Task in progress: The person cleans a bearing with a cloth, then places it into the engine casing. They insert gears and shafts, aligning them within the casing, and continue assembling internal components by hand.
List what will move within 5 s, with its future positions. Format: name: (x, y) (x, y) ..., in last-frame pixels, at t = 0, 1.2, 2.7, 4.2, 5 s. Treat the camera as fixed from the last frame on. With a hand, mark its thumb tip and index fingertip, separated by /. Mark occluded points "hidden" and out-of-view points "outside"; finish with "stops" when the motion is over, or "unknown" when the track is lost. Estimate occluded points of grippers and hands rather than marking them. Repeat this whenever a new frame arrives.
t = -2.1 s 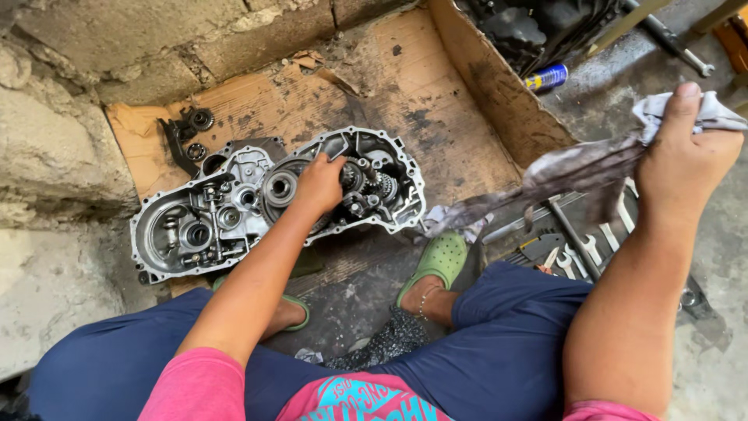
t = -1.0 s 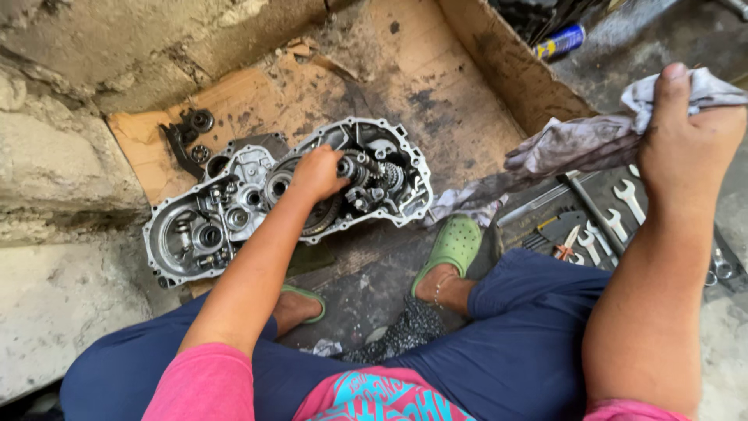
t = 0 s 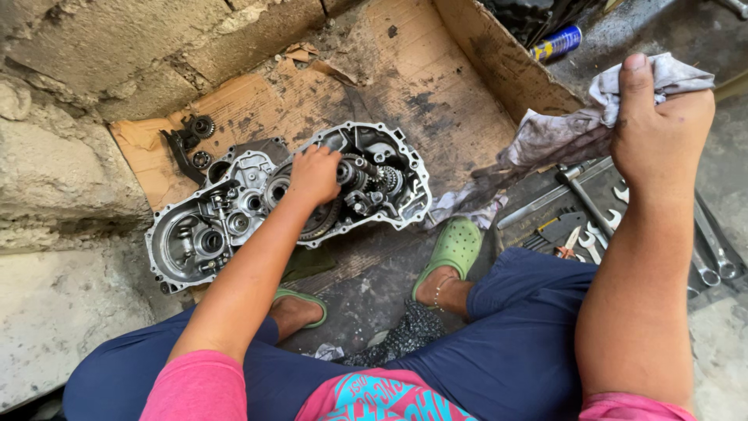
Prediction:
stained white rag: (567, 138) (555, 234) (563, 246) (458, 233) (386, 278)
casing half with gears and shafts: (354, 182) (354, 182) (354, 182) (354, 182) (355, 245)
gear shaft with small bearing: (345, 172) (374, 216) (391, 223) (357, 235) (325, 248)
left hand: (337, 187)/(336, 164) (377, 221)/(355, 216) (389, 225)/(392, 228) (320, 242)/(313, 233) (284, 261)/(274, 261)
right hand: (633, 64)/(624, 93) (600, 188)/(597, 191) (606, 200)/(599, 206) (498, 201)/(519, 176) (353, 233)/(372, 219)

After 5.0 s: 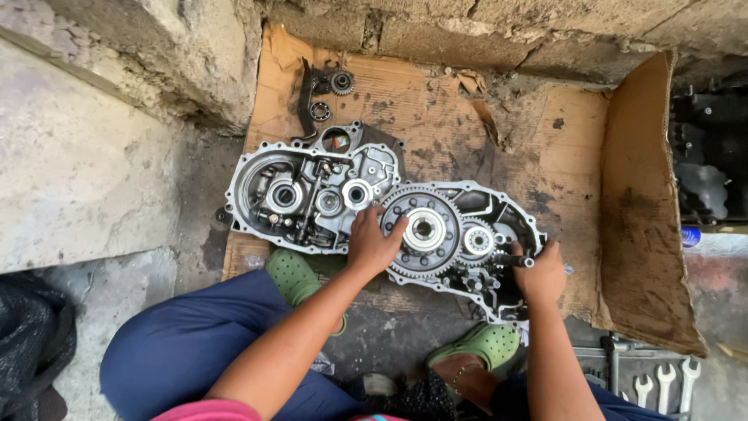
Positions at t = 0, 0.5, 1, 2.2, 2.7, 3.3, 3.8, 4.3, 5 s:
casing half with gears and shafts: (462, 246) (535, 204) (572, 202) (745, 208) (697, 191) outside outside outside outside
gear shaft with small bearing: (477, 241) (613, 174) (684, 185) outside outside outside outside outside outside
left hand: (406, 219)/(380, 208) (511, 148)/(466, 158) (556, 136)/(519, 165) outside outside/(727, 41) outside outside outside outside
right hand: (512, 242)/(542, 239) (658, 183)/(667, 206) (736, 187)/(736, 209) outside outside outside outside outside outside

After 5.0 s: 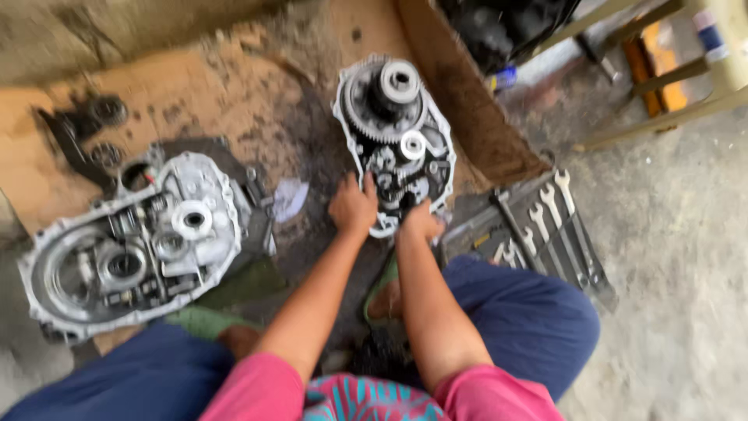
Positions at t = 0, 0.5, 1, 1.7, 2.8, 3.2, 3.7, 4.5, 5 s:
casing half with gears and shafts: (395, 143) (406, 143) (394, 148) (403, 145) (394, 133) (393, 151) (398, 180) stops
silver casing half without gears: (138, 243) (138, 243) (138, 243) (138, 243) (138, 243) (138, 243) (138, 243) (173, 276) (177, 258)
gear shaft with small bearing: (413, 145) (419, 144) (408, 143) hidden hidden hidden hidden (372, 162) (372, 162)
left hand: (371, 165)/(355, 171) (370, 164)/(359, 171) (365, 164)/(355, 166) (380, 132)/(368, 136) (385, 115)/(379, 117) (340, 154)/(327, 154) (76, 319)/(78, 326) (109, 304)/(118, 310) (94, 301)/(104, 310)
right hand: (429, 192)/(431, 211) (467, 123)/(463, 124) (415, 143)/(416, 162) (425, 106)/(422, 130) (422, 44)/(417, 65) (404, 90)/(401, 106) (305, 196)/(324, 199) (225, 215)/(232, 230) (246, 189)/(240, 194)

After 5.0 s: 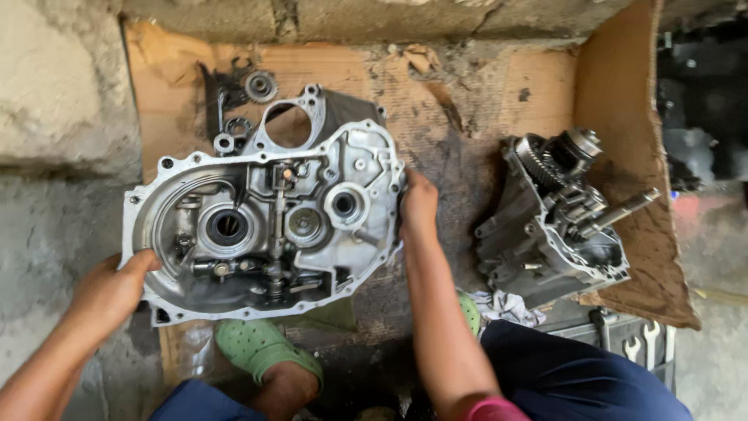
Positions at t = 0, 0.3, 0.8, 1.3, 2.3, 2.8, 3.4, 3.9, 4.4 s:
silver casing half without gears: (267, 225) (371, 141) (397, 139) (387, 143) (375, 174) stops
dark green cloth with bolts: (321, 316) (321, 316) (321, 316) (321, 316) (321, 316) (321, 316) (258, 298) (259, 295) (260, 306)
left hand: (149, 255)/(154, 268) (283, 149)/(275, 165) (335, 127)/(325, 149) (326, 149)/(323, 166) (193, 239)/(161, 235) outside (225, 352)/(199, 348) (199, 365)/(184, 361) (186, 385)/(177, 383)
right hand: (410, 170)/(396, 173) (503, 90)/(488, 102) (506, 92)/(495, 101) (491, 89)/(481, 105) (437, 215)/(439, 216) (323, 366)/(330, 356) (297, 370)/(300, 350) (320, 364)/(316, 350) (325, 378)/(320, 369)

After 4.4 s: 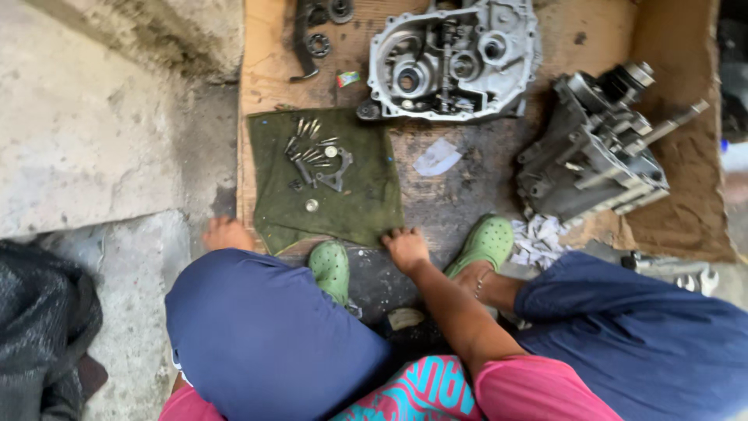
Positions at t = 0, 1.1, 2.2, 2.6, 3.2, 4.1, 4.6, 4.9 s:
casing half with gears and shafts: (594, 150) (594, 150) (594, 150) (594, 150) (594, 150) (594, 150) (558, 142) (559, 163)
dark green cloth with bolts: (325, 178) (330, 175) (334, 165) stops
small white paper scrap: (437, 158) (437, 158) (437, 158) (429, 168) (461, 233) outside stops
left hand: (255, 228)/(246, 226) (285, 278)/(276, 278) (414, 173)/(404, 174) (394, 174)/(385, 175) (242, 192)/(232, 191) (583, 189)/(565, 180) (571, 170)/(537, 165) (572, 138)/(544, 169)
right hand: (390, 244)/(384, 239) (426, 272)/(422, 260) (456, 171)/(459, 149) (477, 178)/(470, 168) (506, 232)/(502, 227) outside/(746, 65) (736, 81)/(703, 111) (689, 173)/(658, 195)

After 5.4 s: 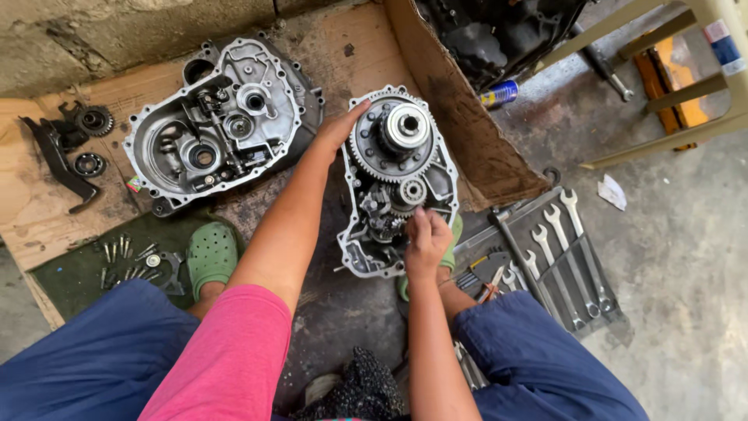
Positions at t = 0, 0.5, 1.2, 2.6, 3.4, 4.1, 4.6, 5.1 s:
casing half with gears and shafts: (397, 181) (393, 189) (317, 189) (289, 192) (284, 191) (288, 195) stops
gear shaft with small bearing: (411, 192) (406, 195) (331, 178) (275, 188) (282, 187) (284, 183) (286, 188) (282, 189)
left hand: (371, 93)/(366, 112) (328, 120)/(324, 142) (228, 159)/(238, 167) (153, 170)/(170, 179) (169, 170)/(174, 178) (278, 187)/(274, 168) (290, 194)/(286, 184) (289, 198)/(282, 185)
right hand: (421, 213)/(419, 235) (441, 226)/(427, 234) (372, 192)/(363, 211) (309, 194)/(311, 211) (308, 187)/(317, 196) (295, 165)/(293, 206) (287, 169)/(287, 212) (286, 170)/(286, 209)

